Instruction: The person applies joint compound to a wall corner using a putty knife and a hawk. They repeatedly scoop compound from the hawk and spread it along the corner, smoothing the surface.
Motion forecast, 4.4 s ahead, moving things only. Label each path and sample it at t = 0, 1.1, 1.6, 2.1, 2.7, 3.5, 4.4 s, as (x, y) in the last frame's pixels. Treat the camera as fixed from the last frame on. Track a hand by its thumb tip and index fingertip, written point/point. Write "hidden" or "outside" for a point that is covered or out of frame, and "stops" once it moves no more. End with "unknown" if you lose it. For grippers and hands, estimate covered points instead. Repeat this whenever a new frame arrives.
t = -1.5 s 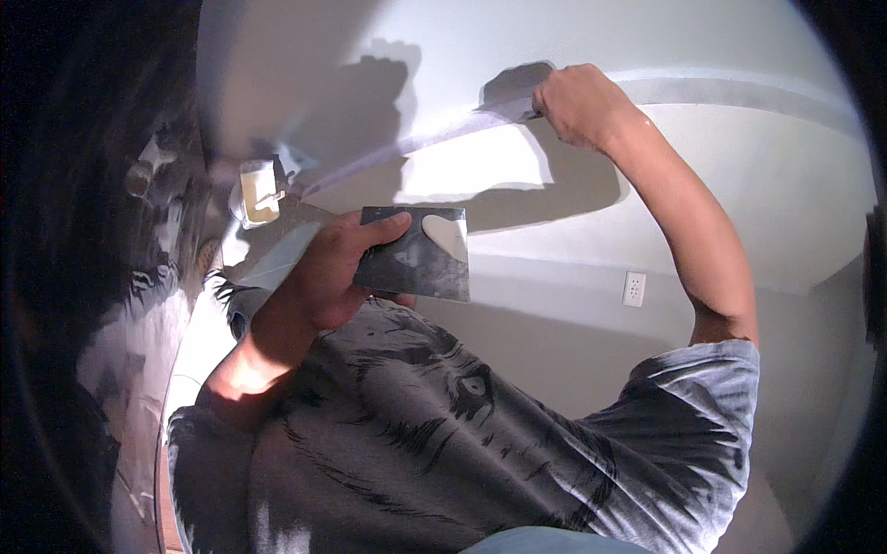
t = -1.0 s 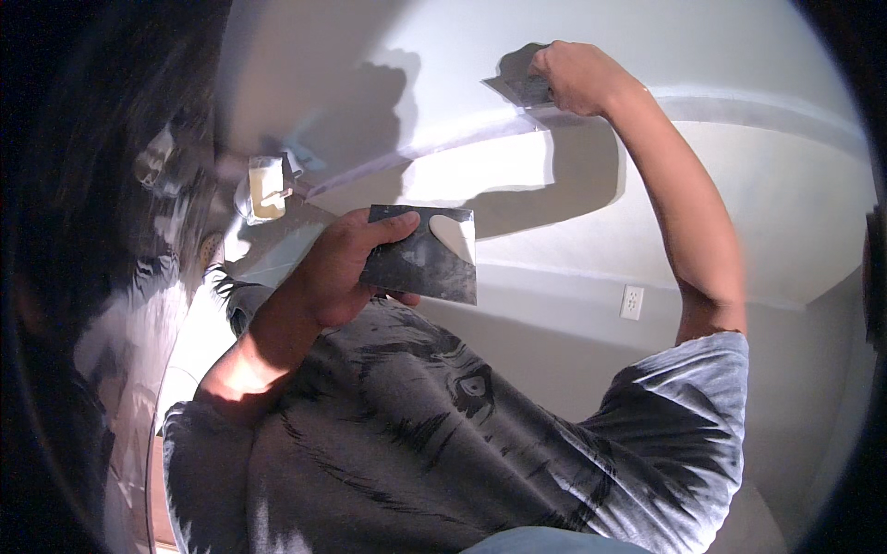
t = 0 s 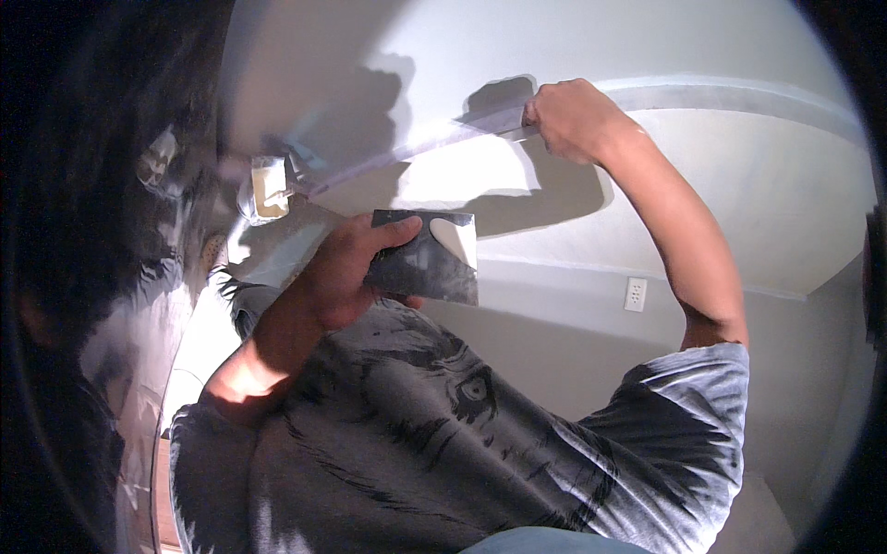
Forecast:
small dark metal scraper with a dab of compound: (424, 256) (477, 214) (461, 177) (363, 226) (366, 247) (386, 240) (405, 250)
wide gray metal putty scraper: (504, 122) (544, 201) (558, 161) (486, 89) (488, 107) (475, 107) (481, 126)
left hand: (412, 214)/(425, 227) (456, 176)/(468, 178) (463, 132)/(460, 142) (342, 201)/(349, 198) (348, 221)/(352, 220) (370, 212)/(376, 220) (388, 220)/(395, 226)
right hand: (554, 123)/(543, 126) (550, 212)/(532, 193) (586, 172)/(540, 167) (533, 84)/(508, 67) (525, 108)/(515, 100) (520, 108)/(513, 99) (513, 125)/(509, 126)

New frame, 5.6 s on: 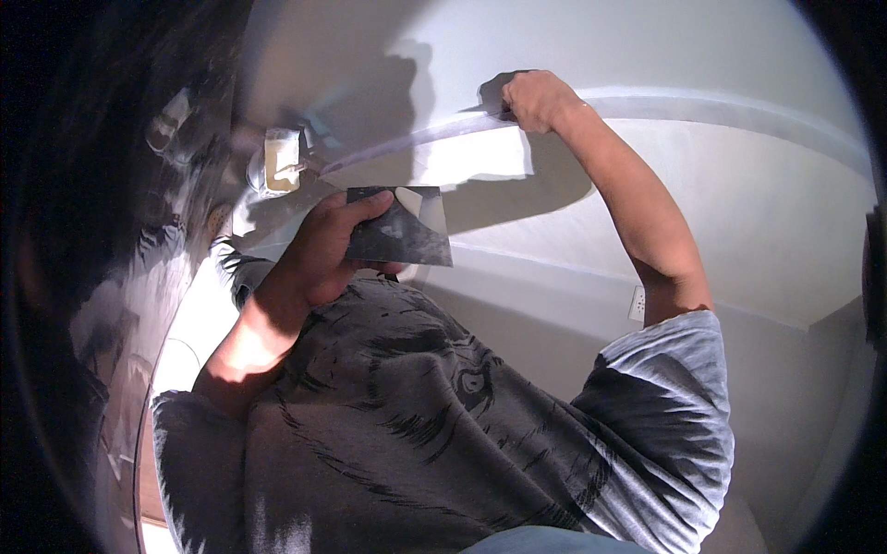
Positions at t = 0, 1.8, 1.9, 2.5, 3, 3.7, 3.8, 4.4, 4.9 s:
small dark metal scraper with a dab of compound: (398, 226) (403, 231) (403, 231) (401, 230) (405, 227) (406, 230) (407, 227) (447, 146) (570, 155)
wide gray metal putty scraper: (499, 111) (472, 125) (474, 130) (511, 90) (517, 125) (501, 101) (496, 102) (637, 136) (563, 178)
left hand: (384, 190)/(393, 202) (389, 196)/(400, 202) (388, 196)/(398, 203) (387, 199)/(395, 205) (392, 194)/(400, 202) (395, 198)/(402, 205) (396, 195)/(404, 202) (415, 124)/(426, 131) (556, 114)/(558, 114)
right hand: (530, 108)/(524, 108) (508, 125)/(503, 124) (507, 124)/(502, 122) (551, 91)/(541, 86) (551, 121)/(542, 120) (542, 103)/(533, 99) (543, 108)/(531, 104) (603, 151)/(610, 135) (550, 193)/(556, 178)

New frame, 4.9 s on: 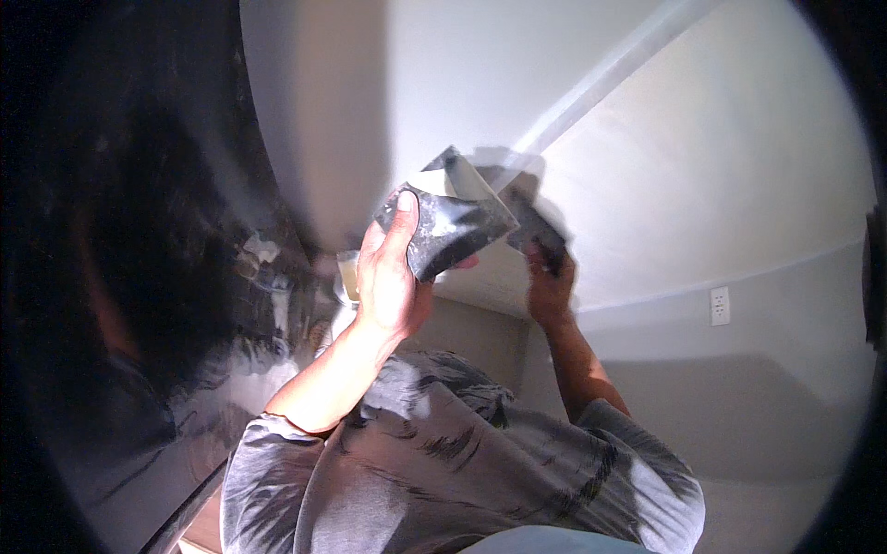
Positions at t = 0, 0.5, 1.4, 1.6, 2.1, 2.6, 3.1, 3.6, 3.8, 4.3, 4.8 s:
small dark metal scraper with a dab of compound: (446, 215) (453, 206) (438, 218) (437, 214) (444, 231) (462, 296) (456, 319) (407, 331) (390, 335) (388, 334) (382, 326)
wide gray metal putty scraper: (534, 224) (473, 255) (581, 221) (503, 249) (491, 254) (521, 277) (483, 298) (427, 324) (404, 329) (400, 327) (393, 319)
paint can with white lid: hidden hidden (453, 389) (453, 389) (453, 389) (453, 389) (453, 389) (453, 389) (453, 389) (452, 368) (423, 345)
left hand: (402, 197)/(430, 189) (440, 232)/(471, 188) (416, 213)/(428, 204) (414, 200)/(441, 202) (407, 214)/(432, 216) (446, 278)/(458, 290) (449, 308)/(452, 317) (406, 322)/(404, 326) (390, 325)/(387, 327) (388, 321)/(385, 323) (378, 310)/(383, 312)
right hand: (526, 243)/(527, 228) (497, 273)/(483, 250) (568, 245)/(590, 226) (505, 254)/(509, 238) (477, 262)/(492, 227) (523, 303)/(522, 290) (498, 346)/(496, 333) (449, 431)/(452, 431) (457, 420)/(461, 423) (458, 366)/(464, 359) (429, 351)/(430, 345)

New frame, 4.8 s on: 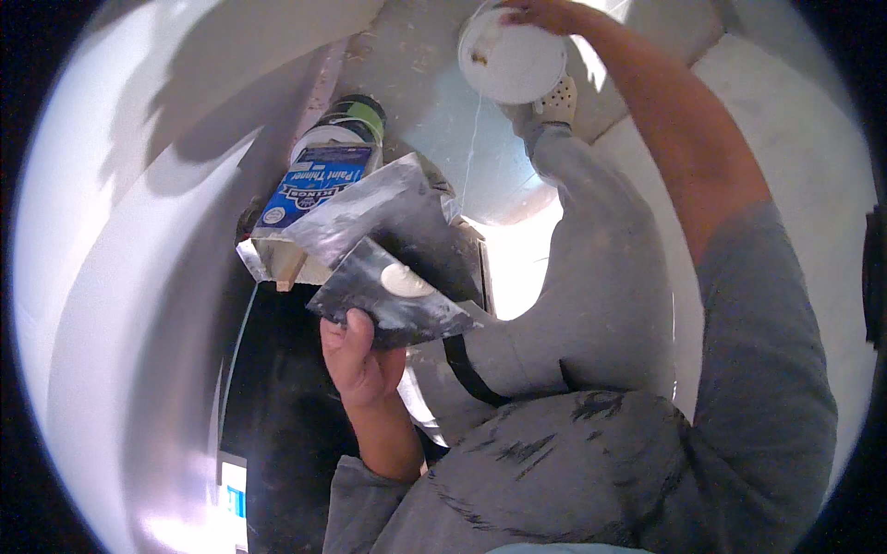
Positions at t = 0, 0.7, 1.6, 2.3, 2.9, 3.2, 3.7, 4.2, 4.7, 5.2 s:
small dark metal scraper with a dab of compound: (388, 298) (294, 318) (181, 480) (159, 480) (204, 486) (205, 457) (185, 408) (184, 389) (191, 397) (171, 368)
wide gray metal putty scraper: (381, 215) hidden (148, 507) (123, 507) (191, 508) (186, 472) (162, 417) (159, 398) (159, 403) (134, 380)
cut-open paint thinner tin of compound stacked on a green can: (302, 202) (302, 202) (302, 202) (302, 202) (302, 202) (302, 202) (302, 202) (302, 202) (279, 206) (320, 68)
paint can with white lid: (513, 54) (511, 224) hidden hidden hidden hidden hidden hidden hidden hidden
left hand: (335, 316)/(349, 256) (185, 349)/(197, 319) (181, 493)/(168, 478) (164, 484)/(150, 475) (220, 488)/(207, 495) (222, 453)/(206, 455) (201, 413)/(184, 407) (194, 394)/(184, 392) (197, 403)/(181, 400) (190, 383)/(176, 380)
right hand: (527, 21)/(516, 9) (497, 193)/(490, 184) (475, 199)/(476, 190) (491, 201)/(496, 194) (311, 106)/(311, 96) (311, 128)/(310, 115) (269, 254)/(251, 226) (332, 97)/(301, 95) (302, 150)/(306, 127) (373, 71)/(373, 54)

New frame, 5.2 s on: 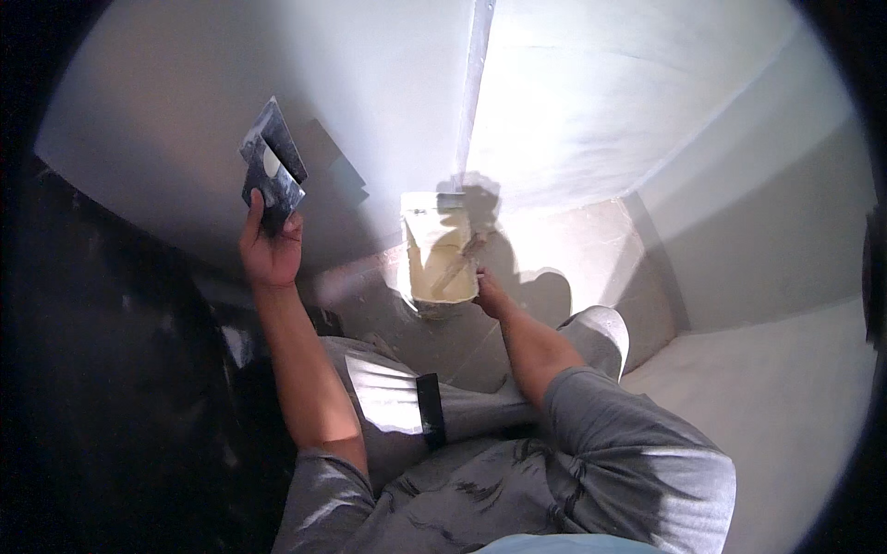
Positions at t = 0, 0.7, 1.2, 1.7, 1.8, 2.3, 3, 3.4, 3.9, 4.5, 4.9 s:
small dark metal scraper with a dab of compound: (273, 184) (270, 195) (286, 188) (338, 214) (352, 216) (308, 192) (311, 198) (316, 197) stops
wide gray metal putty scraper: (274, 136) (272, 145) (296, 137) (358, 158) (375, 161) (416, 121) (419, 100) (430, 104) (429, 96) (425, 72) (432, 37)
cut-open paint thinner tin of compound stacked on a green can: (439, 252) (557, 240) (628, 217) (599, 211) stops
left hand: (244, 209)/(253, 190) (247, 206)/(261, 186) (259, 204)/(275, 192) (314, 204)/(330, 208) (325, 206)/(341, 212) (283, 186)/(314, 168) (291, 189)/(306, 184) (295, 186)/(313, 181) (294, 187)/(316, 182) stops
right hand: (453, 282)/(457, 276) (546, 276)/(542, 274) (578, 261)/(573, 266) (408, 161)/(388, 174) (392, 165)/(380, 175) (420, 106)/(434, 130) (425, 88)/(436, 101) (428, 85)/(444, 94) (423, 77)/(439, 95) (422, 57)/(445, 83) (426, 19)/(446, 48)

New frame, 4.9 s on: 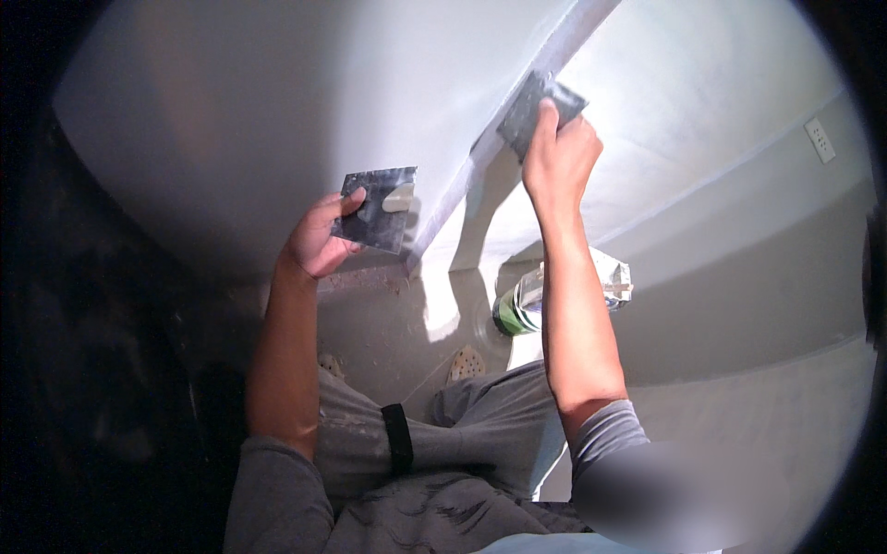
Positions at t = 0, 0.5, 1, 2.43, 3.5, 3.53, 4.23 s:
small dark metal scraper with a dab of compound: (376, 208) (375, 206) (373, 207) (404, 211) (452, 222) (438, 211) (493, 122)
wide gray metal putty scraper: (541, 112) (536, 127) (459, 222) (565, 247) (531, 113) (510, 122) (598, 216)
left hand: (355, 187)/(376, 194) (354, 186)/(374, 194) (354, 184)/(368, 194) (380, 202)/(406, 189) (395, 164)/(425, 185) (389, 157)/(418, 177) (474, 200)/(542, 114)
right hand: (547, 98)/(544, 126) (536, 124)/(538, 144) (463, 216)/(469, 227) (578, 258)/(571, 243) (542, 120)/(484, 142) (520, 131)/(460, 144) (647, 197)/(602, 203)

